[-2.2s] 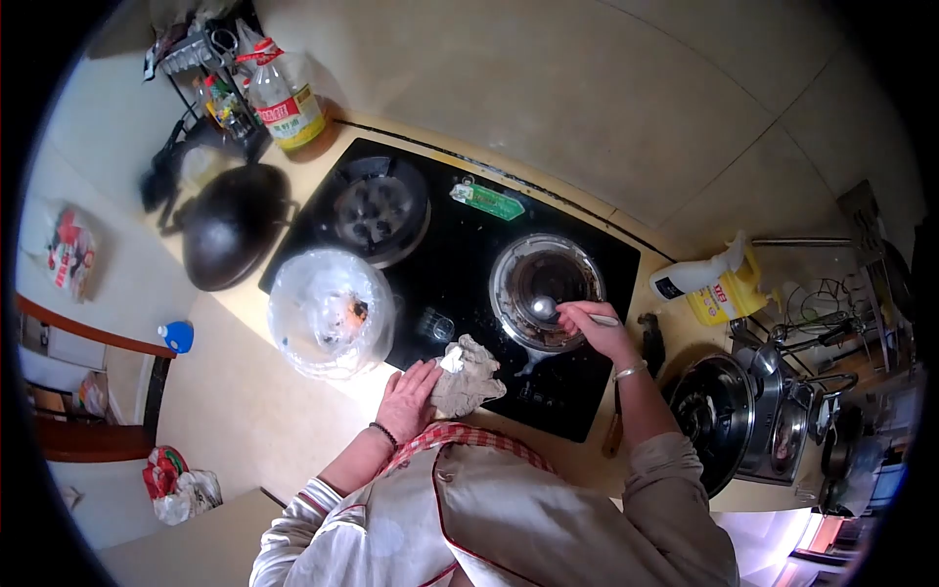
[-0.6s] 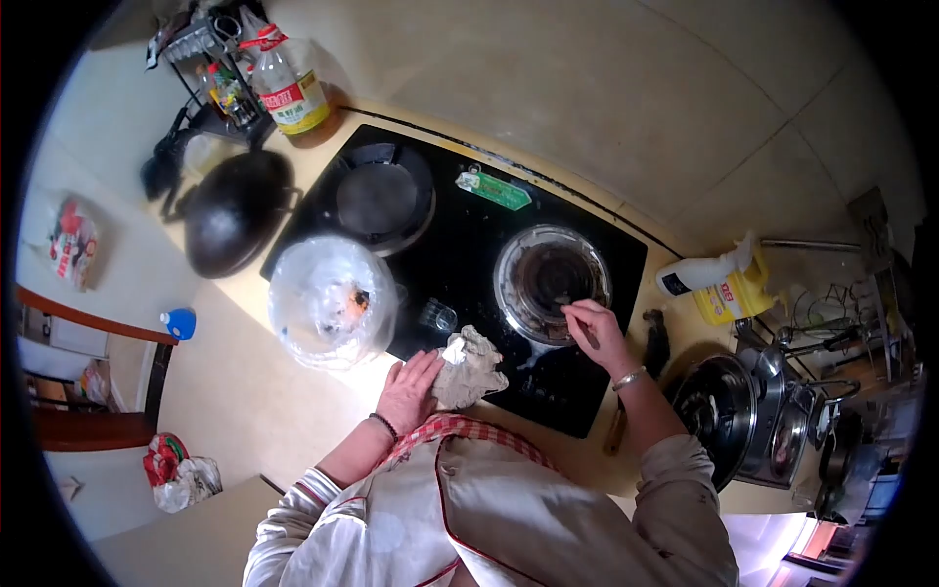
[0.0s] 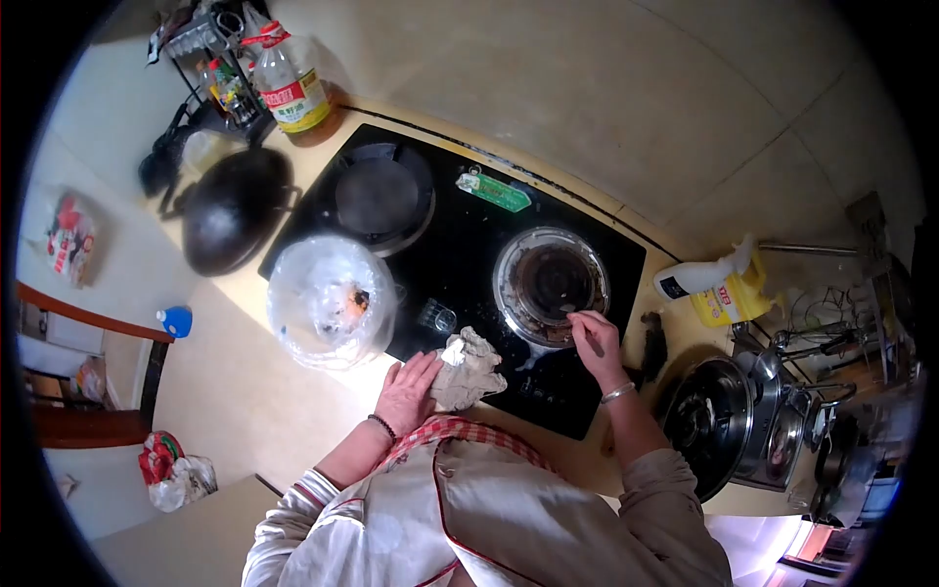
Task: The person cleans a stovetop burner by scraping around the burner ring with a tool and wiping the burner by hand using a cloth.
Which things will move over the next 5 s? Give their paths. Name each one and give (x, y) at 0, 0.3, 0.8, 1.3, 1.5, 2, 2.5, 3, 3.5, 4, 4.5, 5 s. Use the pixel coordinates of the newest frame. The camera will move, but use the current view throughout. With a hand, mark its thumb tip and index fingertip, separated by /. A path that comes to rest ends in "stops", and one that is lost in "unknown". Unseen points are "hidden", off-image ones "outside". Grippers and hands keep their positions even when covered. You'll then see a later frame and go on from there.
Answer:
metal spoon: (584, 332) (555, 311) (568, 311) (566, 327) (569, 308) (584, 328) (586, 342) (574, 334) (571, 331) (602, 331) (587, 278) (604, 297)
right hand: (573, 318)/(567, 312) (547, 301)/(542, 292) (561, 301)/(556, 294) (556, 314)/(548, 311) (559, 295)/(551, 293) (576, 313)/(566, 311) (578, 330)/(570, 326) (567, 325)/(561, 314) (563, 325)/(558, 314) (595, 321)/(587, 313) (579, 265)/(572, 259) (598, 286)/(590, 281)

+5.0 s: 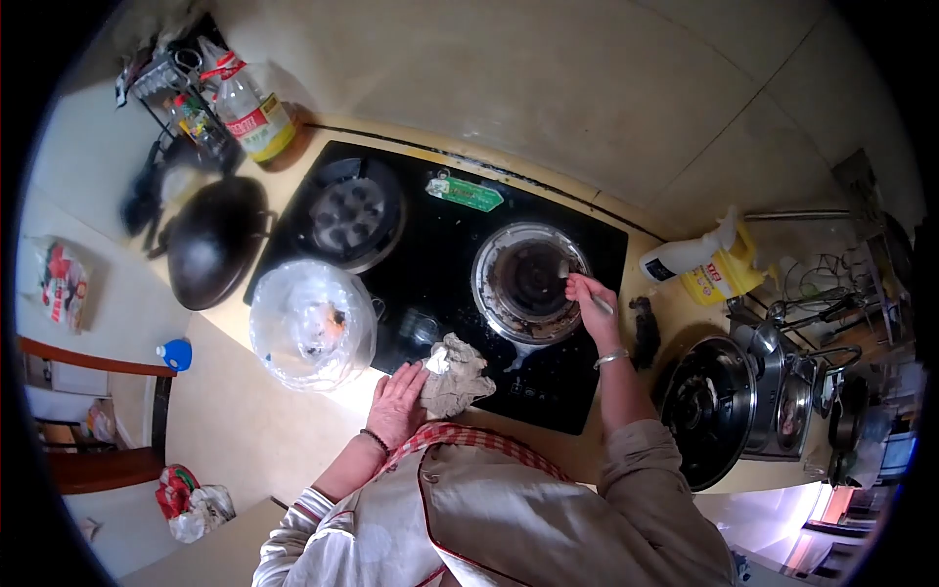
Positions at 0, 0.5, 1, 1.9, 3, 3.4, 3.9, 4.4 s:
metal spoon: (585, 289) (579, 269) (596, 293) (583, 322) (588, 282) (550, 266) (538, 287) (533, 315)
right hand: (577, 279)/(569, 274) (570, 253)/(561, 251) (589, 280)/(581, 279) (583, 306)/(574, 302) (578, 262)/(572, 264) (534, 260)/(536, 255) (524, 277)/(526, 269) (521, 307)/(521, 303)

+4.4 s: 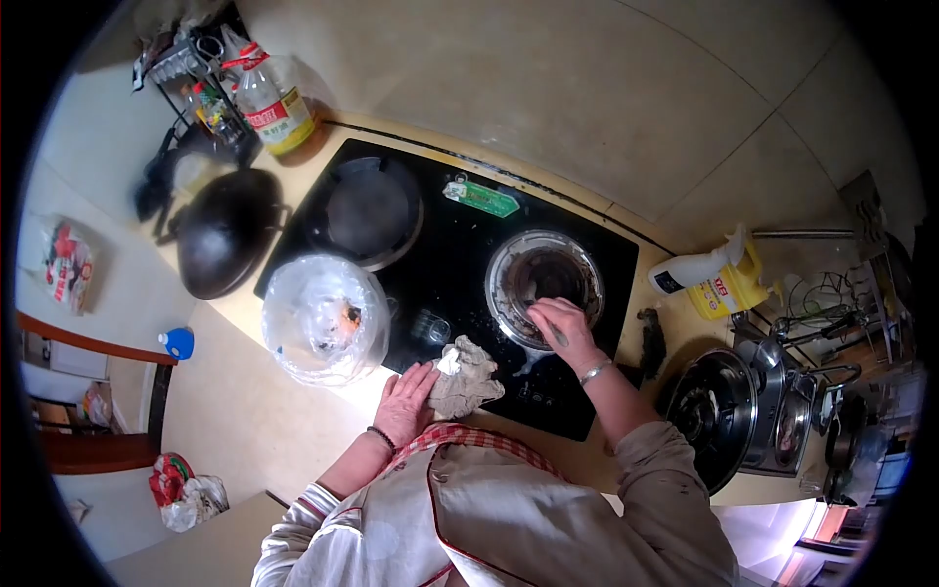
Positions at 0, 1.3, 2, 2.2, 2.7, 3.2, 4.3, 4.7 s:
metal spoon: (546, 321) (545, 310) (560, 291) (554, 301) (592, 324) (605, 342) (590, 285) (608, 321)
right hand: (534, 313)/(534, 310) (534, 299)/(533, 295) (547, 282)/(543, 281) (543, 287)/(537, 289) (583, 309)/(571, 312) (595, 322)/(582, 326) (581, 268)/(571, 270) (604, 306)/(592, 308)

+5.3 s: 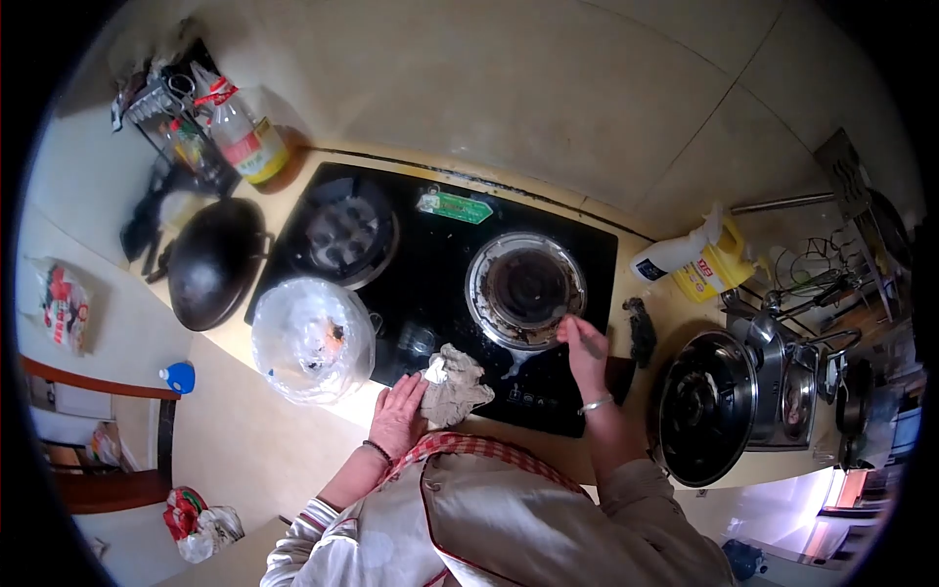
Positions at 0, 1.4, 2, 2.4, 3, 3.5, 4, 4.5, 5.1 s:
metal spoon: (578, 332) (555, 315) (527, 288) (512, 305) (562, 341) (622, 356) (622, 356) (604, 358) (609, 358)
crumpled white tissue: (436, 368) (436, 368) (436, 368) (436, 368) (436, 368) (436, 368) (439, 364) (450, 332) (446, 330)
right hand: (570, 319)/(566, 316) (547, 308)/(545, 297) (524, 277)/(525, 272) (512, 301)/(511, 301) (552, 337)/(553, 327) (630, 349)/(611, 350) (620, 349)/(610, 346) (606, 367)/(601, 351) (455, 338)/(453, 330)

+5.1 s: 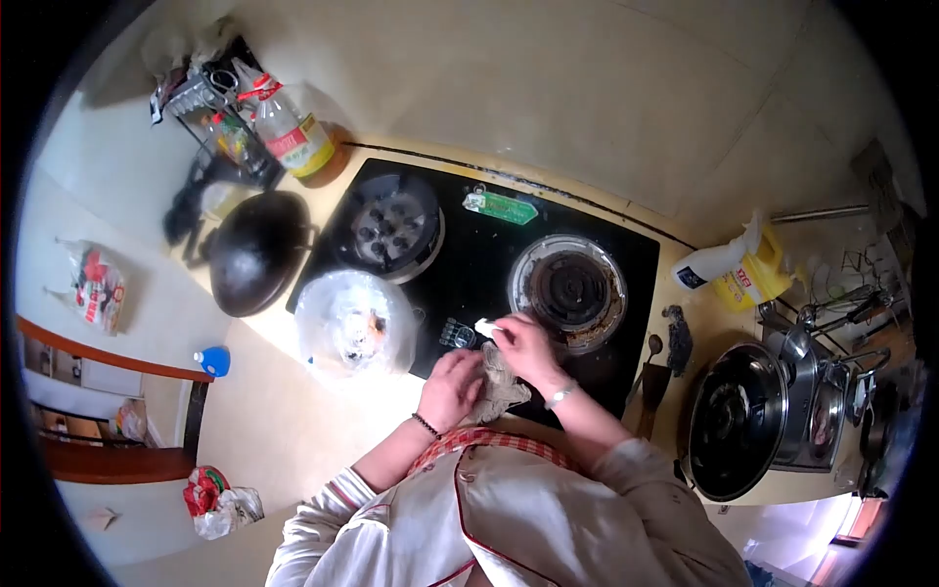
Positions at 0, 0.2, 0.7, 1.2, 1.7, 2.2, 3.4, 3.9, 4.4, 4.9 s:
crumpled white tissue: (486, 329) (497, 361) (498, 376) (491, 364) (486, 378) (491, 371) (544, 277) (545, 262) (550, 309) (552, 263)
left hand: (480, 384)/(484, 354) (497, 373)/(490, 343) (493, 377)/(496, 371) (472, 361)/(474, 354) (483, 368)/(482, 359) (478, 367)/(483, 356) (460, 400)/(465, 388) (455, 410)/(462, 395) stops
right hand: (495, 337)/(493, 329) (506, 358)/(502, 352) (500, 375)/(499, 373) (517, 362)/(513, 360) (495, 380)/(493, 378) (505, 372)/(508, 349) (547, 286)/(547, 286) (545, 269)/(544, 268) (557, 322)/(553, 320) (559, 263)/(555, 262)

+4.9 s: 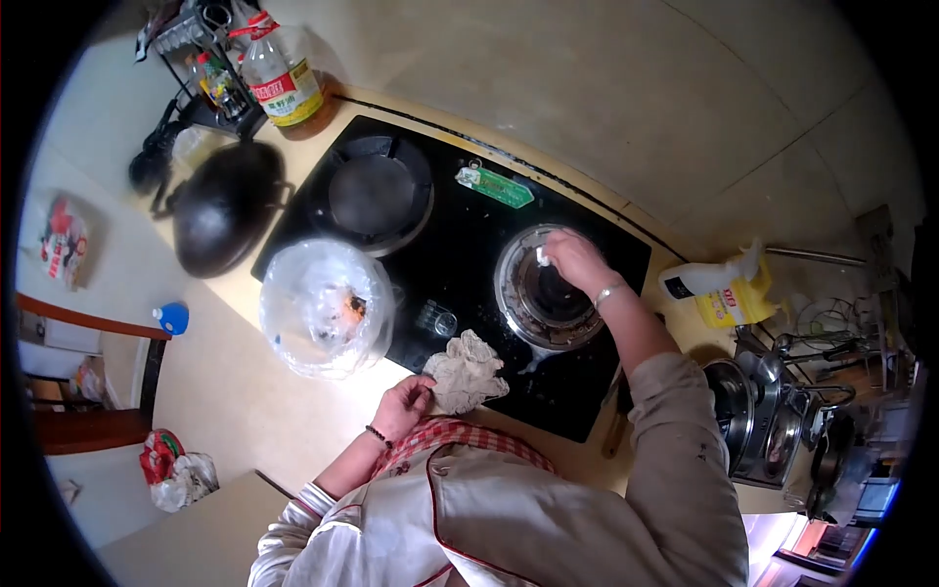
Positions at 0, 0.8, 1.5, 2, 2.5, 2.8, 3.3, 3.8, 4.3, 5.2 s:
crumpled white tissue: (543, 255) (561, 263) (570, 269) (575, 275) (568, 266) (571, 270) (574, 275) (570, 298) (571, 298) (584, 302)
right hand: (552, 257)/(548, 256) (568, 272)/(560, 268) (576, 283)/(577, 281) (581, 279)/(584, 278) (577, 279)/(576, 277) (579, 283)/(580, 280) (583, 287)/(583, 285) (571, 299)/(579, 300) (568, 299)/(579, 302) (585, 298)/(581, 295)

